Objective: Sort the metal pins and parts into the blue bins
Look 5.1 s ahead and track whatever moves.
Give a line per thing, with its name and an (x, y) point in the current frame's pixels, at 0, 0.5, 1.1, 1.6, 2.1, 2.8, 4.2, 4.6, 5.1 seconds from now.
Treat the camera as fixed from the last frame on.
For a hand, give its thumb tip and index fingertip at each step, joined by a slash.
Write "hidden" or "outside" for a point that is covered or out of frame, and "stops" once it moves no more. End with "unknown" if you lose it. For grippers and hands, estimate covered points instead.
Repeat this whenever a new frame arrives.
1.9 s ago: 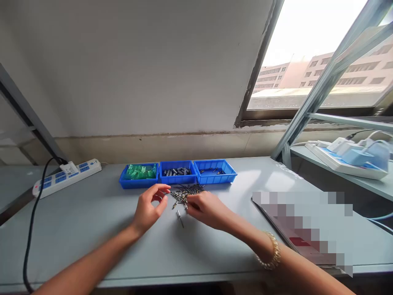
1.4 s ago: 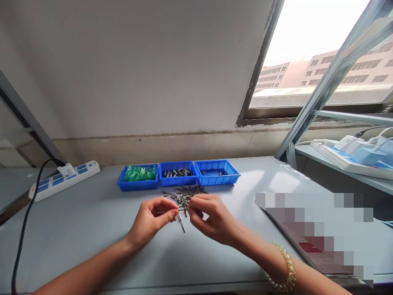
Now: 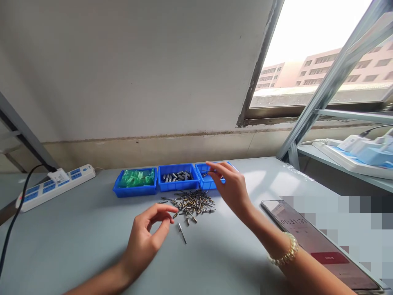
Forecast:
metal pin: (182, 232) (181, 235) (184, 221) (185, 221) (187, 221) hidden hidden hidden hidden
metal pin: (161, 203) (161, 203) (161, 203) (161, 203) (161, 203) (163, 202) (185, 215) (212, 173) hidden
left hand: (168, 218)/(177, 213) (177, 227)/(188, 235) (179, 226)/(186, 229) (190, 233)/(189, 232) (178, 230)/(187, 222) (160, 204)/(163, 207) (175, 222)/(183, 218) (171, 215)/(177, 211) (171, 211)/(174, 218)
right hand: (211, 171)/(203, 166) (198, 191)/(194, 194) (187, 221)/(186, 230) (183, 224)/(184, 231) (180, 230)/(184, 228) (204, 184)/(198, 184) (182, 223)/(183, 222) (217, 174)/(211, 170) (194, 203)/(187, 202)

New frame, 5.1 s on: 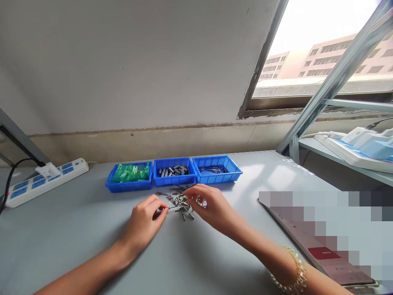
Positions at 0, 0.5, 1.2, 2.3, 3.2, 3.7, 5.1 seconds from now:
metal pin: (171, 208) (174, 211) (180, 217) hidden hidden hidden hidden
metal pin: hidden hidden hidden (203, 203) (171, 239) (179, 218) hidden
left hand: (165, 208)/(168, 215) (190, 240)/(188, 243) (171, 224)/(180, 219) (168, 222)/(176, 219) (192, 246)/(190, 246) (171, 225)/(178, 220) (172, 229)/(179, 226)
right hand: (189, 199)/(183, 199) (173, 232)/(173, 240) (173, 227)/(178, 223) (211, 203)/(207, 212) (176, 239)/(171, 246) (183, 220)/(179, 223) (213, 202)/(211, 208)

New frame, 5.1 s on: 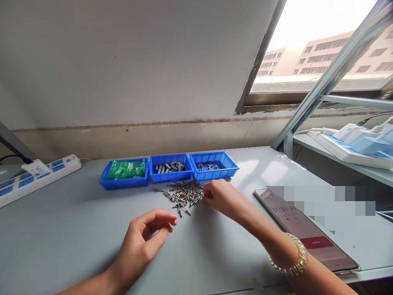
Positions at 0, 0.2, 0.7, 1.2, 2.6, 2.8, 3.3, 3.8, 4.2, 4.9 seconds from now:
metal pin: (203, 195) (201, 185) (179, 216) (177, 216) hidden hidden hidden hidden hidden hidden
metal pin: hidden hidden hidden hidden (202, 206) (192, 206) (176, 226) (175, 218) (174, 212) (198, 170)
left hand: (169, 227)/(177, 223) (169, 224)/(176, 221) (181, 234)/(186, 221) (170, 224)/(175, 217) (167, 225)/(176, 220) (166, 226)/(174, 221) (179, 225)/(178, 228) (194, 244)/(187, 245) (167, 220)/(171, 216) (169, 227)/(177, 220)
right hand: (210, 198)/(208, 204) (208, 187)/(206, 193) (181, 217)/(181, 224) (183, 215)/(182, 221) (203, 211)/(199, 213) (193, 206)/(192, 212) (177, 227)/(176, 231) (170, 244)/(164, 251) (183, 210)/(181, 216) (204, 172)/(198, 173)

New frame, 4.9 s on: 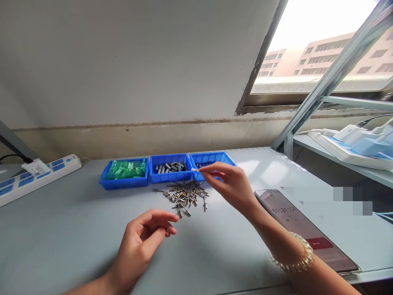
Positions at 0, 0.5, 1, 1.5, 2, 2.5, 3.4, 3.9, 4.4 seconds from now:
metal pin: (204, 204) (204, 204) (186, 208) (184, 214) (182, 220) (185, 194) hidden hidden hidden
metal pin: hidden hidden hidden hidden hidden hidden (199, 192) (179, 215) (177, 220)
left hand: (168, 227)/(176, 220) (167, 227)/(177, 223) (172, 224)/(176, 217) (184, 245)/(190, 240) (171, 228)/(178, 222) (164, 222)/(167, 204) (168, 225)/(173, 213) (176, 224)/(179, 217) (178, 227)/(179, 231)
right hand: (203, 172)/(198, 173) (209, 201)/(203, 202) (189, 205)/(188, 213) (174, 236)/(169, 239) (183, 218)/(180, 221) (186, 196)/(185, 198) (206, 195)/(203, 202) (178, 222)/(183, 221) (177, 219)/(174, 217)

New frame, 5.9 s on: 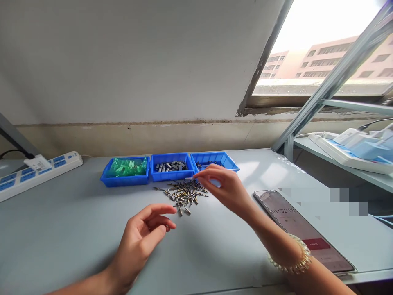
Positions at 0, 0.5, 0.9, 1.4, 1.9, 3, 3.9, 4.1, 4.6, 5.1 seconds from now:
metal pin: (203, 195) (203, 195) (205, 195) (181, 225) (182, 238) (206, 160) hidden hidden hidden hidden
metal pin: hidden hidden hidden hidden hidden (187, 209) (187, 209) (187, 209) (183, 211) (179, 213)
left hand: (168, 223)/(175, 212) (169, 226)/(176, 218) (170, 226)/(176, 219) (177, 225)/(178, 229) (196, 245)/(193, 243) (173, 231)/(182, 227) (171, 226)/(180, 224) (170, 226)/(178, 222) (169, 223)/(175, 221) (178, 225)/(178, 221)
right hand: (200, 177)/(194, 180) (211, 186)/(208, 192) (213, 196)/(212, 201) (198, 229)/(194, 232) (175, 249)/(168, 254) (210, 166)/(205, 162) (205, 198)/(203, 203) (202, 197)/(200, 201) (188, 210)/(190, 216) (179, 221)/(183, 218)

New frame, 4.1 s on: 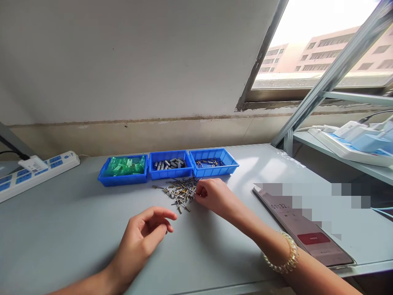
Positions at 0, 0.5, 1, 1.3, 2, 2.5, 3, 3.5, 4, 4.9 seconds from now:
metal pin: (186, 208) (181, 210) (176, 213) (174, 216) (175, 215) (186, 187) hidden hidden hidden hidden
metal pin: hidden hidden hidden hidden hidden hidden hidden (173, 199) (176, 208) hidden
left hand: (169, 225)/(176, 221) (167, 223)/(173, 220) (176, 224)/(177, 220) (176, 223)/(175, 225) (166, 222)/(172, 217) (166, 225)/(175, 216) (176, 231)/(185, 215) (162, 202)/(170, 205) (168, 209)/(173, 213) (192, 242)/(192, 245)
right hand: (201, 195)/(199, 199) (187, 208)/(189, 214) (177, 220)/(182, 217) (175, 214)/(178, 218) (182, 212)/(179, 216) (190, 188)/(185, 189) (207, 170)/(200, 166) (189, 201)/(182, 204) (183, 206)/(180, 207) (177, 225)/(177, 233)

